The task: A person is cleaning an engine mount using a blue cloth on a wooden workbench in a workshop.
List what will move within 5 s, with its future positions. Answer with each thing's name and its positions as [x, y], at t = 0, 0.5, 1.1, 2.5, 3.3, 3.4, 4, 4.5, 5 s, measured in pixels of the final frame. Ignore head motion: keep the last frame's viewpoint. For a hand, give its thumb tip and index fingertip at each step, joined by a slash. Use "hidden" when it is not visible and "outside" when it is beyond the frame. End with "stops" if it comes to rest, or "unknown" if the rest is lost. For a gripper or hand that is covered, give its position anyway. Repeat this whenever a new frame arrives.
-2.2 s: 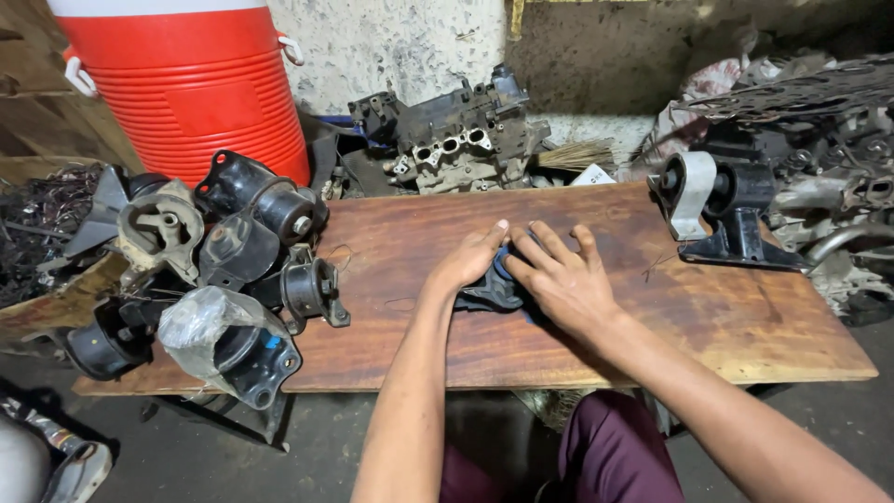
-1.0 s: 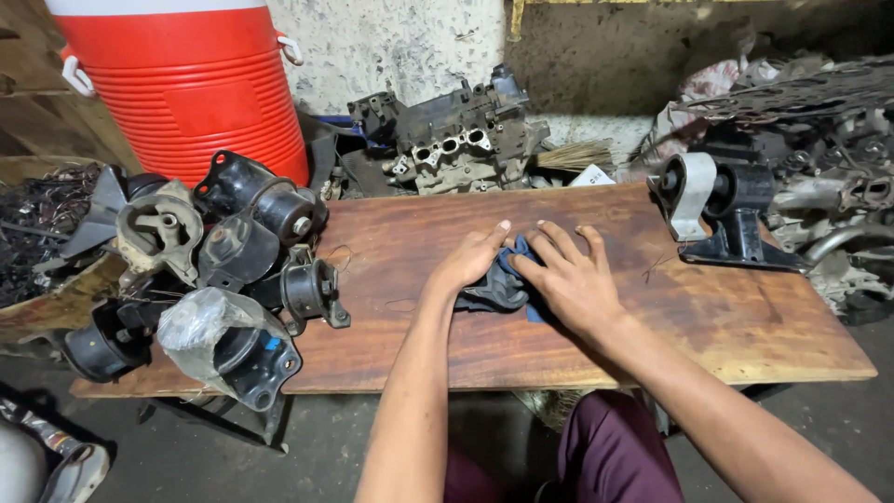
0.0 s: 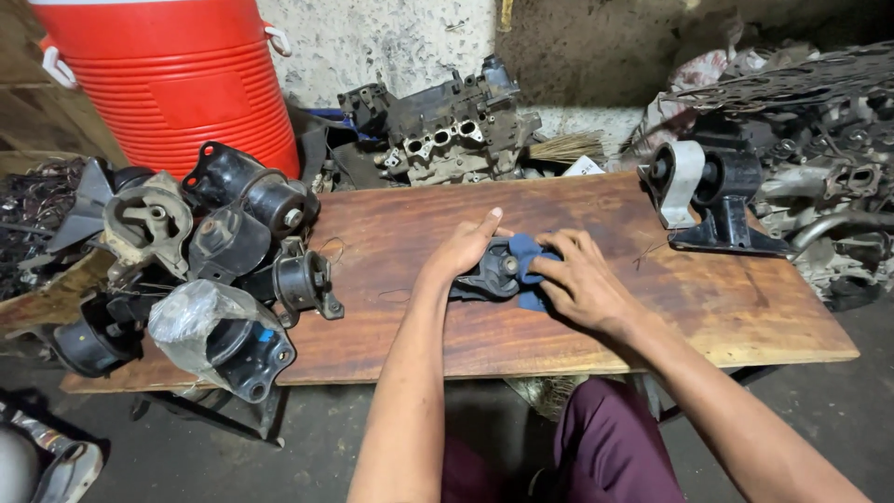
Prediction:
blue cloth: [532, 270] [534, 274] [529, 271] [530, 268] [540, 267] [542, 271] [545, 284] [577, 294] [586, 295]
right hand: [545, 285]/[529, 271] [523, 306]/[520, 286] [525, 276]/[529, 273] [543, 283]/[524, 281] [533, 295]/[523, 301] [531, 295]/[519, 301] [511, 300]/[500, 280] [496, 279]/[494, 265] [508, 290]/[507, 276]

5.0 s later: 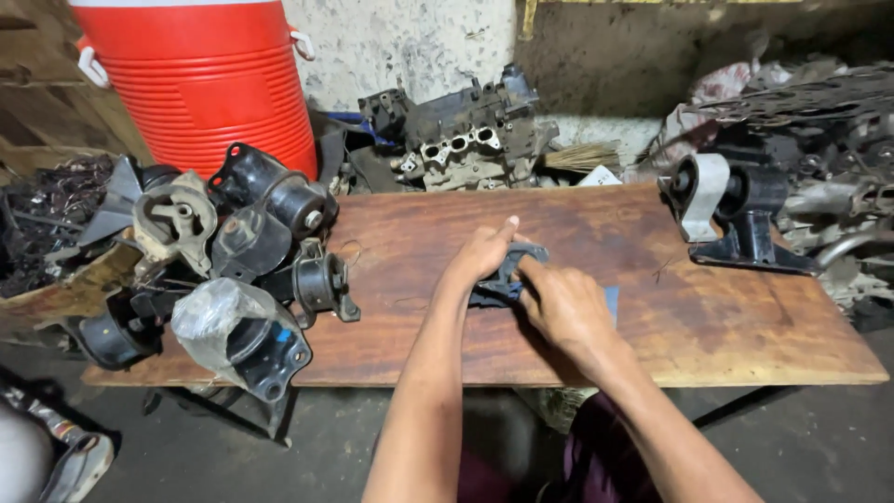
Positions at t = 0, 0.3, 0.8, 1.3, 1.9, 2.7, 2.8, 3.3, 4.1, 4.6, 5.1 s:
blue cloth: [603, 302] [596, 306] [605, 297] [607, 309] [606, 312] [609, 305] [608, 304] [607, 313] [602, 308] [600, 317] [553, 316]
right hand: [525, 295]/[524, 280] [512, 279]/[519, 270] [524, 289]/[517, 278] [520, 291]/[522, 289] [520, 298]/[514, 285] [528, 299]/[515, 283] [524, 303]/[511, 289] [517, 283]/[517, 270] [542, 309]/[522, 291] [522, 288]/[512, 277] [545, 298]/[525, 288]

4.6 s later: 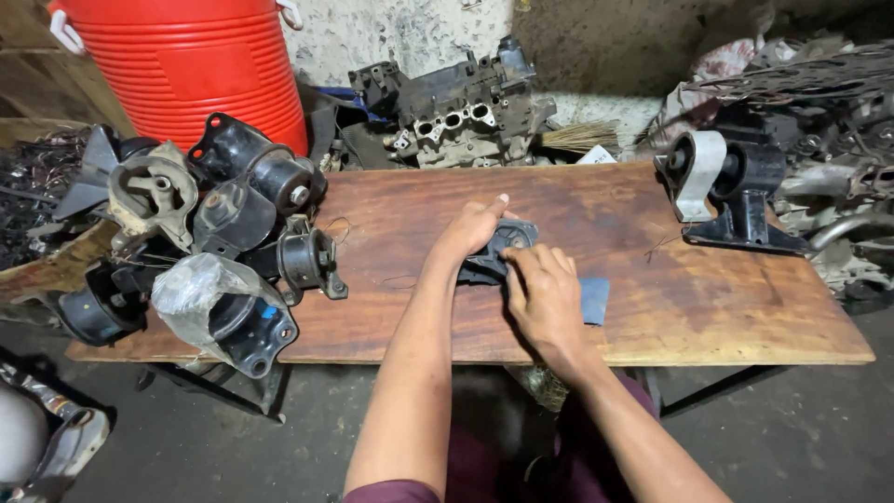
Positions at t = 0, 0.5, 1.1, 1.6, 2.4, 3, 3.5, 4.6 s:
blue cloth: [591, 299] [544, 297] [548, 286] [546, 269] [545, 280] [546, 282] [548, 277] [560, 282]
right hand: [513, 269]/[502, 257] [536, 279]/[516, 269] [539, 265]/[530, 267] [533, 253]/[539, 239] [532, 253]/[529, 239] [537, 255]/[529, 243] [527, 244]/[538, 219] [532, 254]/[532, 237]

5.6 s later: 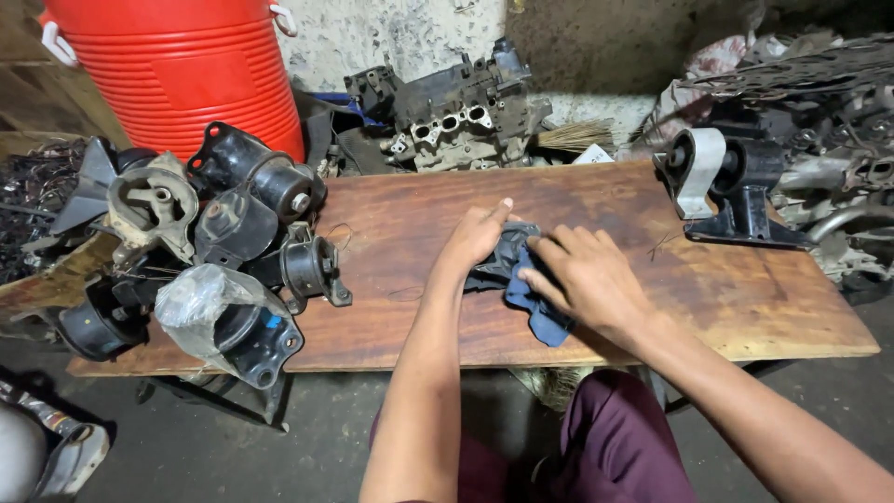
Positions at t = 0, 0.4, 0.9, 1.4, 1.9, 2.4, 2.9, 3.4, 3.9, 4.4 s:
blue cloth: [538, 293] [559, 297] [554, 293] [547, 290] [528, 294] [522, 292] [553, 298] [594, 278] [598, 275] [589, 277]
left hand: [516, 202]/[521, 230] [519, 202]/[525, 228] [522, 203]/[529, 228] [522, 205]/[528, 229] [521, 203]/[526, 225] [522, 207]/[522, 228] [524, 207]/[515, 218] [518, 238]/[500, 220] [510, 200]/[469, 219] [477, 206]/[473, 216]
right hand: [527, 274]/[529, 245] [541, 256]/[535, 251] [534, 250]/[539, 215] [552, 250]/[547, 243] [521, 264]/[523, 249] [515, 235]/[531, 240] [586, 243]/[577, 223] [642, 213]/[637, 191] [637, 206]/[633, 194] [613, 223]/[609, 215]

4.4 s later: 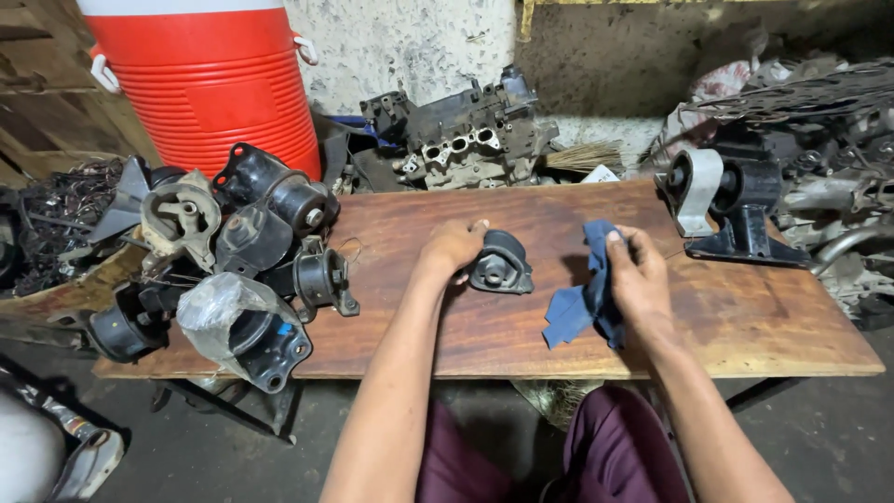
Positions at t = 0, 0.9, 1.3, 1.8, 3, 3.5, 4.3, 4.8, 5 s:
small black engine mount: [497, 265] [506, 270] [507, 267] [501, 266] [514, 262] [513, 261] [524, 265] stops
blue cloth: [587, 292] [552, 309] [551, 310] [553, 309] [552, 300] [547, 286] [549, 301] [555, 314] [551, 316]
left hand: [479, 222]/[476, 233] [514, 213]/[488, 204] [501, 256]/[489, 293] [497, 215]/[480, 213] [499, 226]/[488, 233] [498, 225]/[490, 229] [506, 222]/[494, 223] [502, 220]/[490, 223] [498, 220]/[487, 219]
right hand: [609, 239]/[605, 232] [533, 284]/[536, 294] [530, 277]/[532, 288] [530, 278]/[530, 286] [545, 275]/[545, 260] [536, 241]/[536, 230] [552, 264]/[551, 259] [554, 311]/[545, 294] [561, 310]/[554, 297]

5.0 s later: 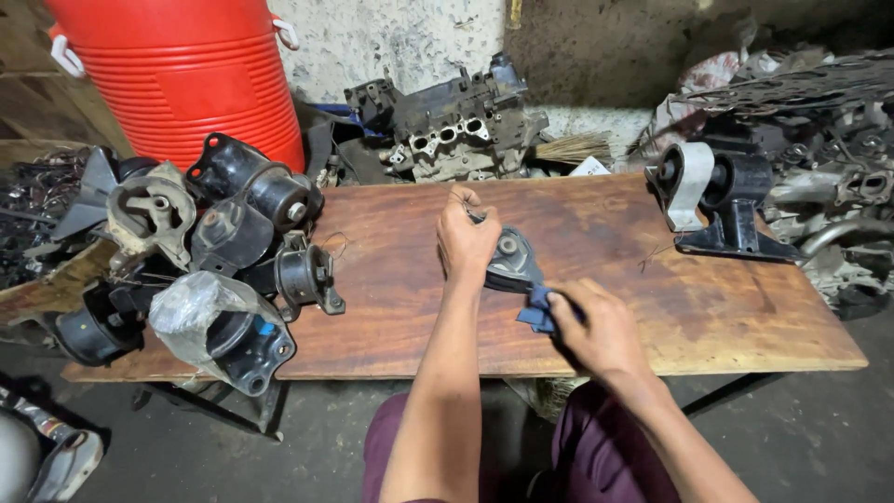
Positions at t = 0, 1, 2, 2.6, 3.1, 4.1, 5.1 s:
blue cloth: [541, 309] [584, 316] [587, 306] [566, 301] [508, 266] [569, 303] [580, 311]
left hand: [487, 211]/[476, 210] [490, 209]/[479, 210] [485, 210]/[473, 212] [496, 194]/[476, 221] [488, 195]/[469, 226] [482, 199]/[480, 219] [477, 201]/[472, 224]
right hand: [551, 302]/[544, 289] [510, 297]/[494, 276] [522, 294]/[509, 273] [510, 273]/[498, 253] [495, 293]/[495, 271] [499, 277]/[497, 265] [494, 276]/[498, 266]

